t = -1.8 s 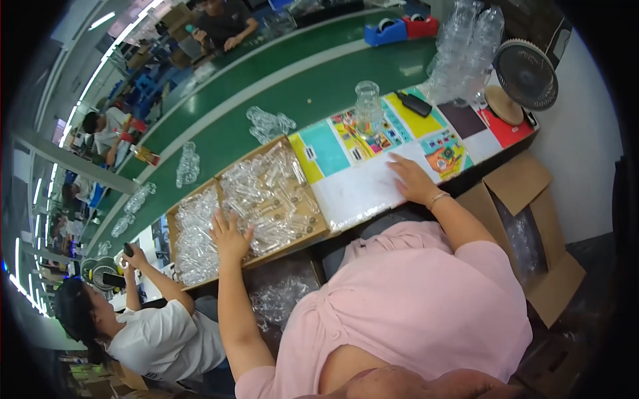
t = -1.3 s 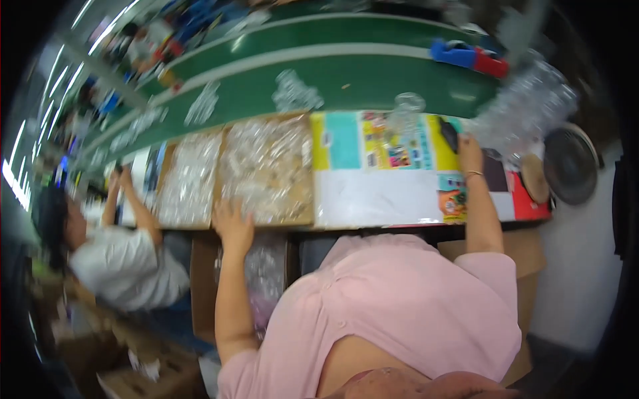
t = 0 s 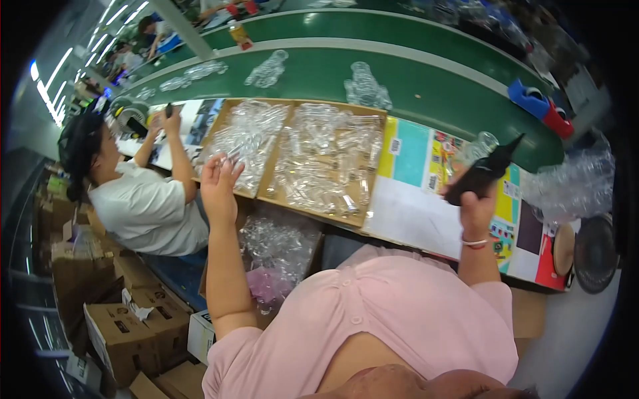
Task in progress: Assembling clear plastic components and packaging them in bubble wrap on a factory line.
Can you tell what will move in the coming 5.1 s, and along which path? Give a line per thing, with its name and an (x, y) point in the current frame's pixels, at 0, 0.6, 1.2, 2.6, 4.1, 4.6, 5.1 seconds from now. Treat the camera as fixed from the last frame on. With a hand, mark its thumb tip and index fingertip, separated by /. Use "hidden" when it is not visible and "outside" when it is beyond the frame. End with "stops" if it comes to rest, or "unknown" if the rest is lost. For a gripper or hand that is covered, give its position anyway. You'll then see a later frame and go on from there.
black glue bottle: (481, 176) (521, 196) (507, 184) (524, 190) (506, 213) (503, 220) (495, 212)
clear plastic arm piece: (226, 160) (371, 182) (391, 171) (434, 204) (444, 206) (446, 206) (437, 202)
left hand: (228, 165)/(223, 157) (373, 184)/(368, 169) (388, 173)/(390, 167) (431, 217)/(422, 195) (439, 231)/(432, 213) (440, 233)/(438, 215) (430, 227)/(430, 211)
right hand: (467, 196)/(467, 170) (506, 193)/(510, 185) (496, 184)/(503, 182) (535, 208)/(533, 183) (525, 213)/(513, 180) (522, 222)/(511, 187) (506, 212)/(507, 183)

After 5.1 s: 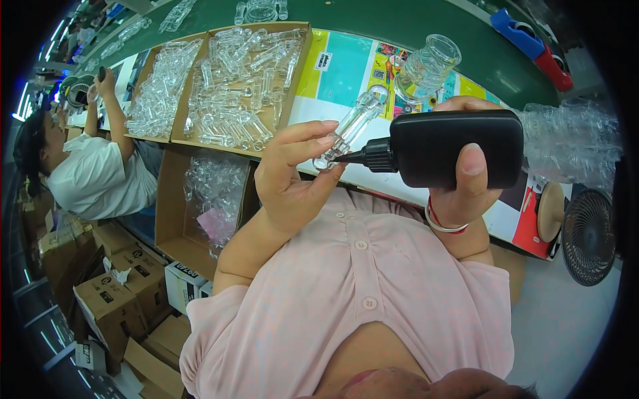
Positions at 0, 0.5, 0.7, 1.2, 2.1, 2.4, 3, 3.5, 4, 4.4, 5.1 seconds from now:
black glue bottle: (449, 150) (445, 188) (442, 204) (437, 223) (490, 118) (486, 125) (475, 125) (480, 121) (488, 125) (491, 137) (480, 152)
clear plastic arm piece: (350, 127) (340, 129) (341, 140) (349, 171) (335, 119) (354, 81) (329, 83) stops
clear plastic arm piece: hidden hidden hidden hidden hidden hidden hidden hidden hidden (155, 70) (218, 67)
left hand: (342, 162)/(326, 141) (338, 153)/(335, 127) (339, 159)/(336, 125) (344, 173)/(325, 130) (338, 120)/(328, 96) (357, 92)/(355, 76) (279, 59)/(241, 35) (204, 75)/(190, 60) (219, 116)/(212, 110) (168, 72)/(152, 68) (227, 74)/(213, 58)
right hand: (462, 151)/(469, 101) (427, 219)/(485, 151) (413, 233)/(483, 185) (412, 258)/(477, 218) (510, 118)/(493, 101) (496, 121)/(484, 110) (487, 122)/(474, 111) (484, 115)/(475, 107) (489, 120)/(479, 109) (498, 134)/(483, 122) (494, 144)/(474, 131)

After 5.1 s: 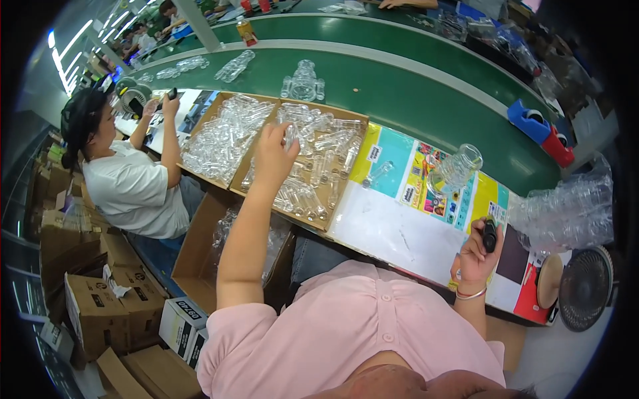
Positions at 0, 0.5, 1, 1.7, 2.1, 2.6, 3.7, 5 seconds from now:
black glue bottle: (489, 235) (469, 227) (478, 233) (471, 261) (469, 258) (468, 260) (448, 287) (513, 202)
clear plastic arm piece: (290, 137) (377, 231) (400, 222) (405, 227) (401, 224) (396, 223) (383, 242) (390, 242)
left hand: (297, 145)/(287, 127) (370, 240)/(372, 222) (392, 239)/(381, 218) (392, 251)/(388, 227) (386, 247)/(386, 224) (381, 243)/(386, 223) (383, 248)/(380, 218) (388, 242)/(383, 214)
right hand: (500, 228)/(485, 219) (494, 217)/(476, 205) (503, 233)/(487, 197) (471, 272)/(490, 230) (467, 269)/(486, 231) (463, 271)/(483, 231) (430, 309)/(463, 285) (522, 217)/(515, 202)

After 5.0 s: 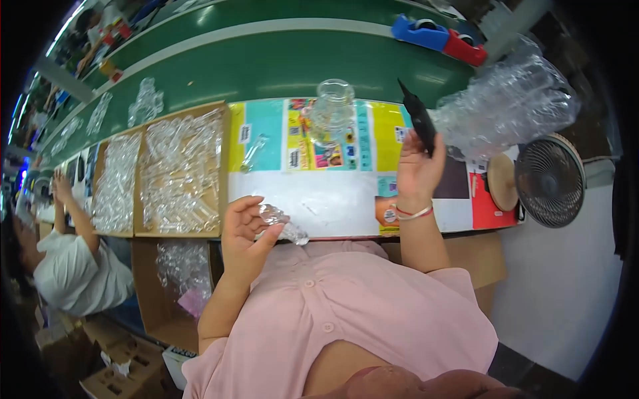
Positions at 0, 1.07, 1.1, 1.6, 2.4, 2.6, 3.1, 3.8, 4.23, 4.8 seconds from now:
clear plastic figure body: (332, 113) (332, 113) (332, 113) (325, 162) (285, 196) (310, 237) (259, 249) (136, 185) (114, 245) (153, 303)
clear plastic arm piece: (282, 223) (382, 175) (383, 174) (374, 187) hidden hidden hidden (190, 173) (177, 224) (225, 295)
left hand: (279, 226)/(261, 198) (325, 142)/(300, 115) (328, 141)/(303, 111) (338, 226)/(282, 161) (313, 251)/(264, 193) (320, 275)/(282, 203) (286, 279)/(277, 223) (149, 204)/(173, 176) (142, 275)/(141, 211) (188, 334)/(179, 263)
right hand: (439, 134)/(424, 121) (398, 160)/(389, 145) (399, 158)/(389, 144) (391, 172)/(372, 149) (355, 197)/(347, 165) (347, 180)/(332, 141) (291, 218)/(265, 216) (186, 122)/(177, 126) (171, 211)/(152, 198) (192, 274)/(162, 256)

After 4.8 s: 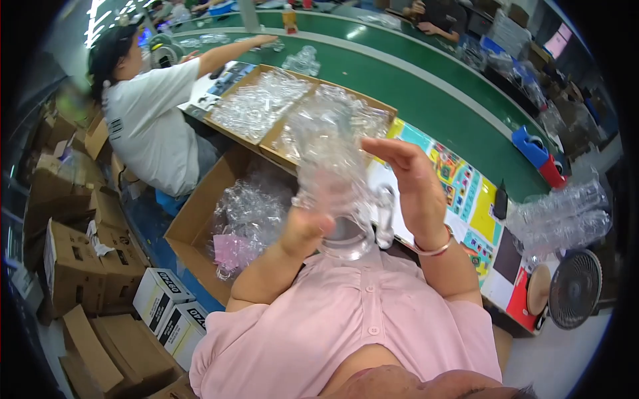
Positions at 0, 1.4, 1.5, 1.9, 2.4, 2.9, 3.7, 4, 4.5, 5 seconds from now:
clear plastic figure body: (332, 175) (383, 249) (384, 250) (387, 261) (414, 262) (401, 273) (431, 257) (428, 263) (399, 200) (386, 180)
clear plastic arm piece: (384, 215) hidden hidden hidden hidden hidden hidden hidden hidden (419, 206)
left hand: (329, 224)/(345, 177) (385, 282)/(419, 224) (386, 287)/(421, 226) (391, 289)/(422, 234) (398, 290)/(441, 238) (402, 301)/(432, 246) (413, 290)/(434, 232) (411, 294)/(434, 242) (396, 199)/(390, 185) (379, 200)/(379, 166)
right hand: (415, 170)/(382, 150) (424, 260)/(397, 239) (436, 256)/(399, 243) (441, 243)/(400, 249) (455, 253)/(421, 252) (422, 272)/(406, 250) (408, 236)/(389, 227) (402, 241)/(384, 239) (428, 168)/(401, 169) (424, 201)/(422, 177)

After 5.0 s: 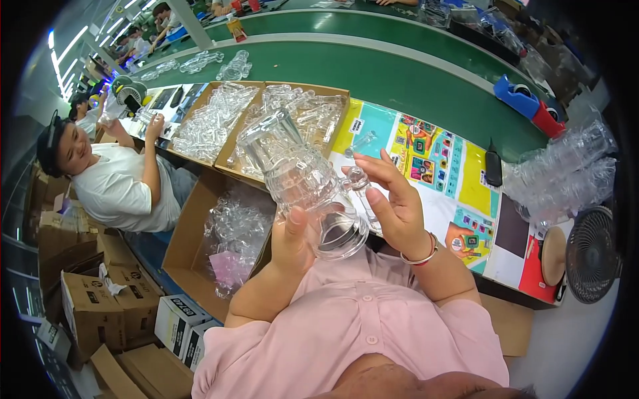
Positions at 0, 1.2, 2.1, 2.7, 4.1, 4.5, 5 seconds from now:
clear plastic figure body: (303, 183) (332, 206) (358, 260) (342, 205) (346, 179) (319, 177) (326, 174)
clear plastic arm piece: (364, 199) (366, 220) (348, 199) hidden (369, 206) (379, 199) hidden
left hand: (292, 210)/(308, 162) (339, 247)/(328, 195) (335, 241)/(343, 236) (336, 242)/(327, 200) (353, 205)/(344, 180) (306, 218)/(318, 170) (285, 228)/(281, 168)
right hand: (369, 192)/(362, 162) (380, 220)/(369, 200) (371, 219)/(364, 195) (383, 209)/(380, 196) (400, 220)/(415, 174) (392, 200)/(383, 178) (342, 232)/(341, 172)

